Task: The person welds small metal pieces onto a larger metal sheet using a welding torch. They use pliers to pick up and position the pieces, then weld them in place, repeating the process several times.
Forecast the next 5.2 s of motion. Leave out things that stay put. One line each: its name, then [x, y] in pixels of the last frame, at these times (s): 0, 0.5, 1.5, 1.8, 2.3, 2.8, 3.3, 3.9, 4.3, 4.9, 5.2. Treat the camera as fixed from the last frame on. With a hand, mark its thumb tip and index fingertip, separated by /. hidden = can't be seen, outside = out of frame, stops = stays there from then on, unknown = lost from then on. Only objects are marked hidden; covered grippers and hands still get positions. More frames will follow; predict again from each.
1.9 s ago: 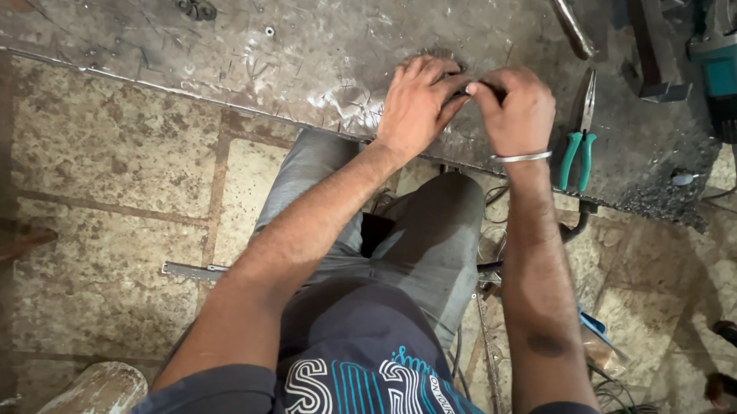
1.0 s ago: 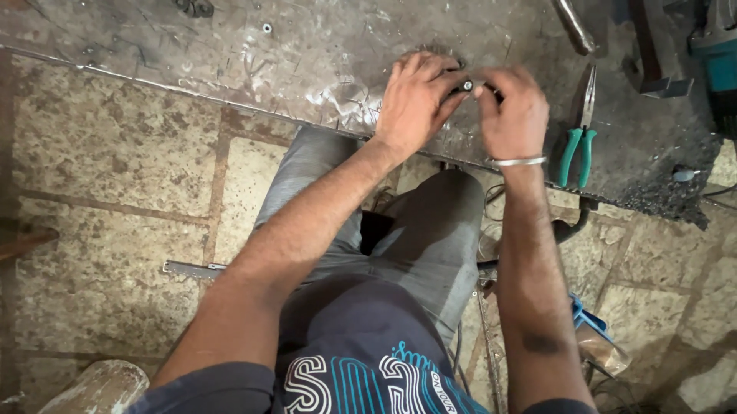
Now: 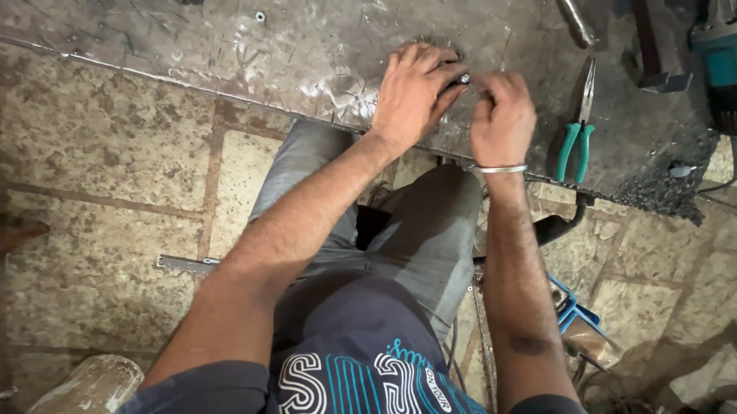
black welding torch with metal nozzle: [553, 228] [553, 228] [553, 228] [553, 228] [553, 228] [552, 289] [523, 238] [466, 208] [464, 206] stops
left hand: [462, 89]/[462, 64] [460, 91]/[463, 66] [459, 91]/[460, 65] [462, 93]/[460, 66] [455, 114]/[450, 78] [475, 199]/[469, 185] [473, 212]/[445, 181] [472, 225]/[438, 177] [469, 221]/[440, 179] stops
right hand: [487, 100]/[477, 75] [466, 76]/[478, 72] [470, 77]/[487, 79] [510, 156]/[520, 148] [541, 241]/[565, 247] [536, 293]/[523, 279] [517, 252]/[509, 238] [473, 231]/[470, 229] [470, 228]/[468, 228] stops

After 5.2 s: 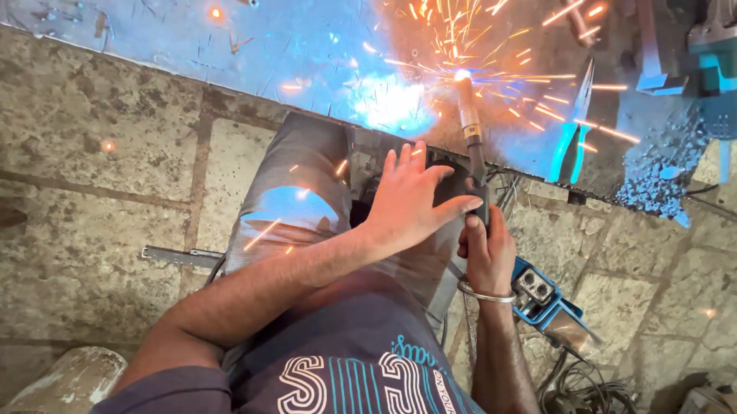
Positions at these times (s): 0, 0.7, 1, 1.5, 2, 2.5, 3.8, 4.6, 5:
black welding torch with metal nozzle: [478, 191] [479, 191] [478, 192] [499, 191] [496, 206] [518, 193] [498, 175] stops
left hand: [474, 206]/[447, 167] [473, 207]/[446, 166] [475, 206]/[447, 167] [469, 208]/[442, 163] [453, 199]/[437, 163] [447, 202]/[434, 169] [478, 196]/[452, 157] stops
right hand: [473, 213]/[470, 213] [472, 215]/[469, 211] [473, 214]/[469, 212] [489, 215]/[482, 211] [478, 226]/[480, 214] [490, 215]/[493, 205] [476, 200]/[480, 196] stops

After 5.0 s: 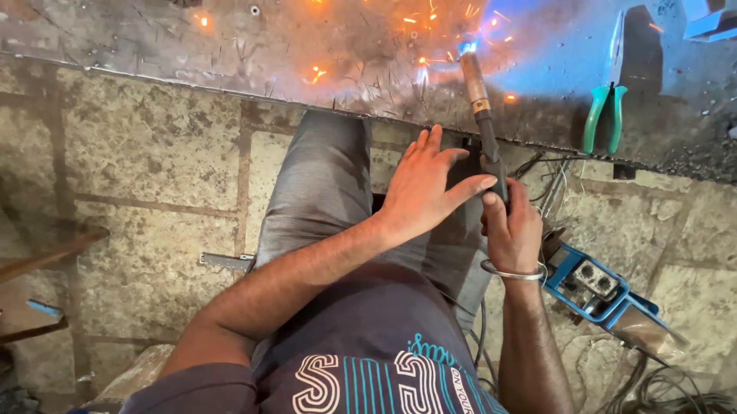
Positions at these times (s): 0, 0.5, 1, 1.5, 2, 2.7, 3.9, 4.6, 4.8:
green-handled needle-nose pliers: [609, 89] [609, 89] [609, 89] [609, 89] [592, 75] [415, 70] [479, 103] [406, 48] [428, 86]
black welding torch with metal nozzle: [492, 162] [502, 161] [522, 180] [557, 209] [587, 254] [560, 195] [568, 209] [561, 200] [559, 200]
left hand: [487, 185]/[461, 149] [484, 185]/[458, 149] [460, 182]/[444, 152] [549, 143]/[531, 121] [574, 97]/[554, 85] [389, 95]/[393, 93] [510, 144]/[491, 161] [382, 94]/[357, 90] [427, 130]/[399, 144]
right hand: [487, 190]/[495, 181] [497, 190]/[503, 179] [517, 205]/[512, 205] [542, 225]/[532, 221] [569, 266]/[558, 253] [547, 214]/[539, 211] [551, 227]/[543, 222] [547, 222]/[540, 216] [546, 219]/[540, 213]

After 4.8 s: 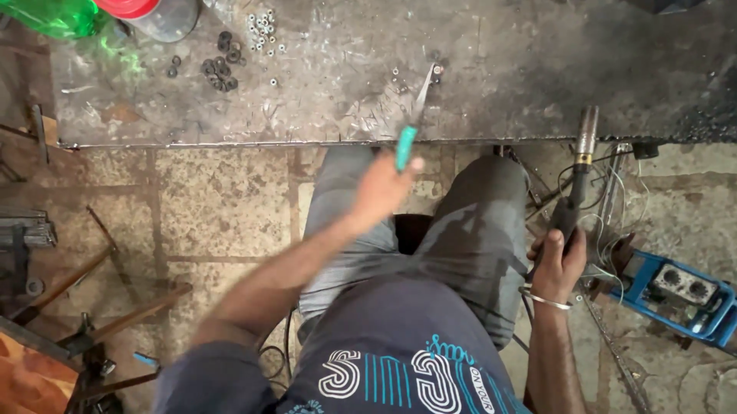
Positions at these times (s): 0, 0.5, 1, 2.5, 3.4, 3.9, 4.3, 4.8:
green-handled needle-nose pliers: [411, 127] [464, 121] [416, 129] [392, 130] [286, 97] stops
black welding torch with metal nozzle: [569, 207] [570, 210] [555, 202] [524, 190] [433, 167] [428, 164] stops
left hand: [420, 162]/[400, 179] [514, 138]/[504, 167] [433, 168]/[420, 184] [398, 165]/[395, 170] [425, 159]/[411, 161] [430, 167]/[412, 173] [428, 165]/[413, 175] [424, 164]/[411, 177]
right hand: [557, 228]/[555, 223] [560, 228]/[556, 229] [552, 221]/[550, 220] [532, 212]/[532, 203] [460, 196]/[470, 188] [457, 192]/[464, 191] [453, 189]/[464, 187] [451, 188]/[461, 188]

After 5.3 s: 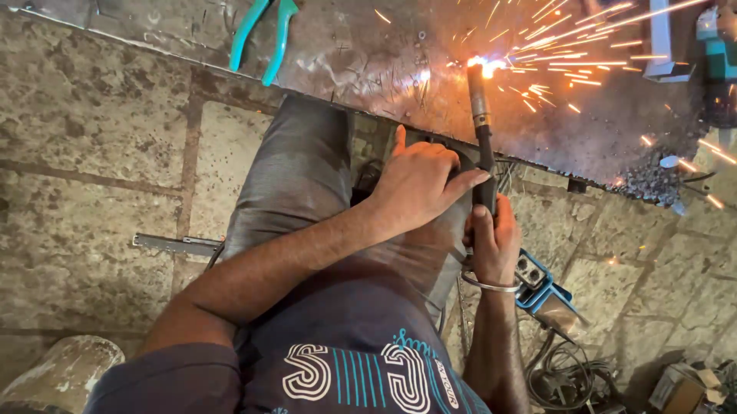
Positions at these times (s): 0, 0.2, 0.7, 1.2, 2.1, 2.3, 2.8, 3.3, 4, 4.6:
green-handled needle-nose pliers: [273, 8] [273, 8] [273, 8] [273, 8] [273, 8] [273, 8] [310, 4] [437, 158] [464, 185] [451, 140]
black welding torch with metal nozzle: [485, 178] [484, 178] [483, 179] [519, 192] [528, 245] [528, 240] [555, 222] [548, 221] stops
left hand: [482, 179]/[445, 177] [480, 180]/[445, 176] [479, 178]/[441, 177] [474, 184]/[440, 174] [432, 164]/[421, 151] [421, 158]/[407, 144] [355, 75]/[336, 52] [440, 170]/[425, 193] [399, 115]/[379, 116] outside
right hand: [480, 203]/[477, 201] [480, 203]/[478, 197] [478, 203]/[478, 198] [513, 214]/[504, 205] [532, 255]/[509, 255] [536, 250]/[506, 257] [568, 224]/[573, 226] [434, 181]/[423, 171] [465, 201]/[476, 186] [444, 170]/[435, 154]

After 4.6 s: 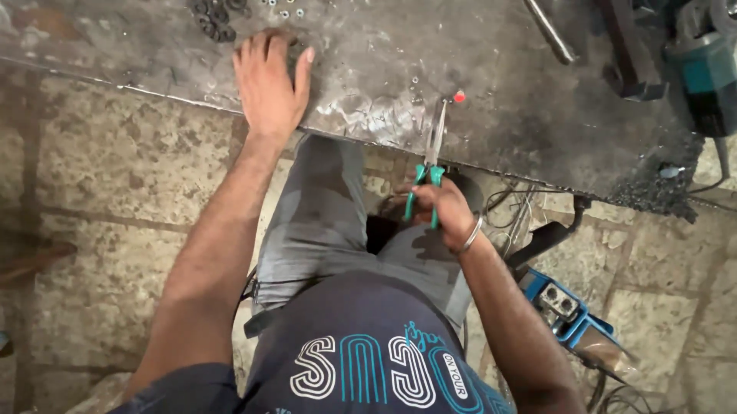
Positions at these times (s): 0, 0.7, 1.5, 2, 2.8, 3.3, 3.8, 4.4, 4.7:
green-handled needle-nose pliers: [431, 166] [501, 154] [472, 159] [492, 135] [462, 154] [511, 160] [465, 158] [486, 144] [491, 155]
right hand: [417, 189]/[409, 176] [501, 176]/[501, 173] [465, 182]/[460, 173] [492, 151]/[499, 144] [454, 170]/[452, 168] [500, 174]/[499, 174] [452, 171]/[450, 170] [477, 160]/[480, 161] [482, 168]/[476, 166]

